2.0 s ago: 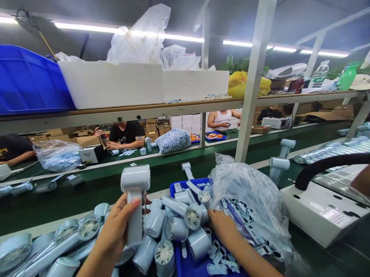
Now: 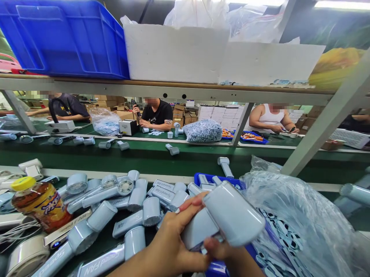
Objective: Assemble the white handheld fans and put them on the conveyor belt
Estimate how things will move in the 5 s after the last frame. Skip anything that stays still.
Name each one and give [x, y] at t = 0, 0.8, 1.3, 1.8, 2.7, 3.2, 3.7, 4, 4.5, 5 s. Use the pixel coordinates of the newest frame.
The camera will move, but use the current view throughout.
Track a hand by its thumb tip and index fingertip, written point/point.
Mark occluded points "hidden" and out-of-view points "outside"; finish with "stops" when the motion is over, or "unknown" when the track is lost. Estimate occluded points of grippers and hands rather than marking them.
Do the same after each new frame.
pale blue handheld fan: [217, 219] [185, 188] [129, 160] [118, 159] [177, 201] [174, 198] [180, 192] [182, 192] [190, 196] [190, 196]
pale blue handheld fan: [173, 150] [173, 150] [173, 150] [174, 151] [235, 204] [236, 208] stops
small pale blue button cover plate: [189, 200] [187, 196] [129, 166] [119, 165] [186, 201] [197, 207] [190, 199] [190, 198] [197, 209] [196, 209]
left hand: [210, 250]/[212, 206] [190, 216]/[188, 186] [134, 167]/[140, 157] [128, 163]/[130, 157] [188, 201]/[181, 185] [172, 184]/[180, 192] [181, 193]/[187, 184] [181, 199]/[186, 181] [205, 236]/[190, 191] [203, 233]/[192, 195]
right hand: [204, 241]/[180, 204] [201, 204]/[187, 183] [181, 155]/[181, 153] [178, 153]/[178, 152] [233, 203]/[230, 195] [197, 204]/[197, 222] [187, 203]/[197, 219] [188, 202]/[199, 216] [192, 215]/[203, 224] [193, 219]/[198, 223]

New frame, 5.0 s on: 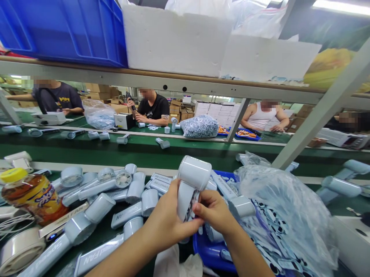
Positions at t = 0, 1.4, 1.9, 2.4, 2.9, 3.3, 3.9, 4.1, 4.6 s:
pale blue handheld fan: [190, 187] [179, 180] [166, 177] [176, 181] [179, 179] [178, 176] [179, 177] [178, 176] [196, 184]
small pale blue button cover plate: [195, 199] [179, 180] [162, 173] [179, 184] [183, 181] [189, 184] [190, 187] [188, 186] [198, 204]
left hand: [202, 221]/[192, 185] [183, 193]/[189, 182] [159, 169]/[182, 176] [168, 177]/[184, 181] [177, 179]/[181, 174] [177, 181]/[178, 171] [181, 190]/[175, 171] [187, 199]/[176, 172] [197, 215]/[190, 176]
right hand: [193, 208]/[197, 212] [190, 214]/[185, 191] unknown

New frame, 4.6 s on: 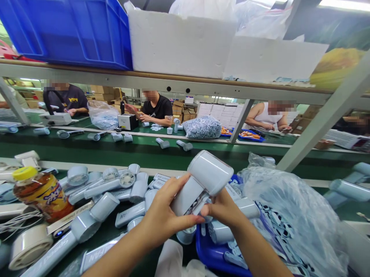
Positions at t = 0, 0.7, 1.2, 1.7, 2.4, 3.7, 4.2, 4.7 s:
pale blue handheld fan: [199, 185] [192, 179] [190, 180] [143, 159] [98, 153] [114, 160] [99, 158] [82, 154]
pale blue handheld fan: [185, 145] [185, 145] [185, 145] [182, 152] [181, 156] hidden hidden hidden
pale blue handheld fan: [162, 142] [162, 142] [162, 142] [162, 142] [162, 142] [165, 141] [172, 148] [112, 185]
small pale blue button cover plate: [202, 205] [197, 189] [192, 185] [139, 160] [88, 153] [110, 156] [93, 156] [76, 154]
left hand: [201, 216]/[194, 176] [199, 210]/[193, 181] [196, 204]/[194, 178] [148, 158]/[152, 160] [103, 152]/[111, 148] [118, 157]/[124, 157] [101, 154]/[109, 154] [87, 154]/[96, 153]
right hand: [203, 213]/[190, 181] [198, 198]/[186, 173] [187, 191]/[177, 182] unknown

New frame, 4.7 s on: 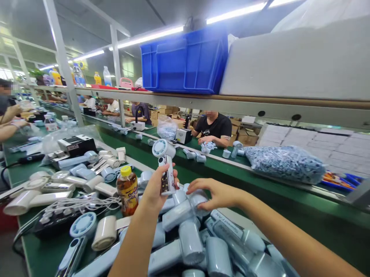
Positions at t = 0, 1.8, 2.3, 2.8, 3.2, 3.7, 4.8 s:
pale blue handheld fan: [165, 164] [264, 237] [268, 245] [262, 240] outside outside [248, 220]
pale blue handheld fan: [186, 209] [182, 248] [182, 248] [182, 248] [182, 248] [182, 248] hidden
small pale blue button cover plate: [162, 162] hidden [280, 253] [277, 253] outside outside outside
left hand: [170, 165]/[174, 165] [269, 231]/[263, 231] [270, 231]/[266, 235] [270, 234]/[262, 232] outside/[297, 267] [300, 258]/[300, 269] [251, 223]/[240, 209]

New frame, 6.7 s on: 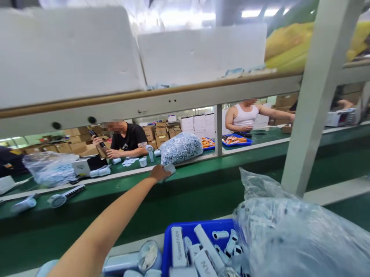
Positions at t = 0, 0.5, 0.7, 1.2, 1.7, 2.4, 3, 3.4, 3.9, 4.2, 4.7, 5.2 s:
pale blue handheld fan: [168, 170] outside hidden hidden hidden hidden hidden hidden hidden hidden hidden hidden
left hand: [170, 169]/[168, 167] outside unknown

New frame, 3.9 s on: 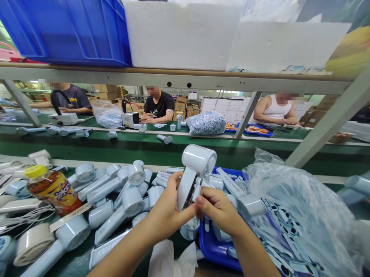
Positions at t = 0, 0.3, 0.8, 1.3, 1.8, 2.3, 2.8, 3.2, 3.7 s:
pale blue handheld fan: [193, 174] [210, 188] [191, 176] [193, 175] [198, 179] [197, 177] [200, 179] [200, 184] [204, 187]
small pale blue button cover plate: [198, 188] [208, 206] [198, 188] [200, 186] [209, 188] [205, 191] [205, 195] [204, 199] [202, 205]
left hand: [199, 203]/[188, 174] [200, 219]/[201, 180] [199, 203]/[191, 180] [202, 206]/[193, 173] [211, 218]/[198, 180] [204, 216]/[192, 171] [207, 212]/[199, 181] [201, 213]/[192, 179] [202, 214]/[197, 180]
right hand: [196, 198]/[197, 210] [205, 219]/[195, 182] [195, 191]/[196, 205] [199, 186]/[207, 205] [204, 189]/[205, 203] [202, 192]/[208, 211] [202, 191]/[196, 201] [209, 198]/[190, 181] [205, 196]/[195, 191]

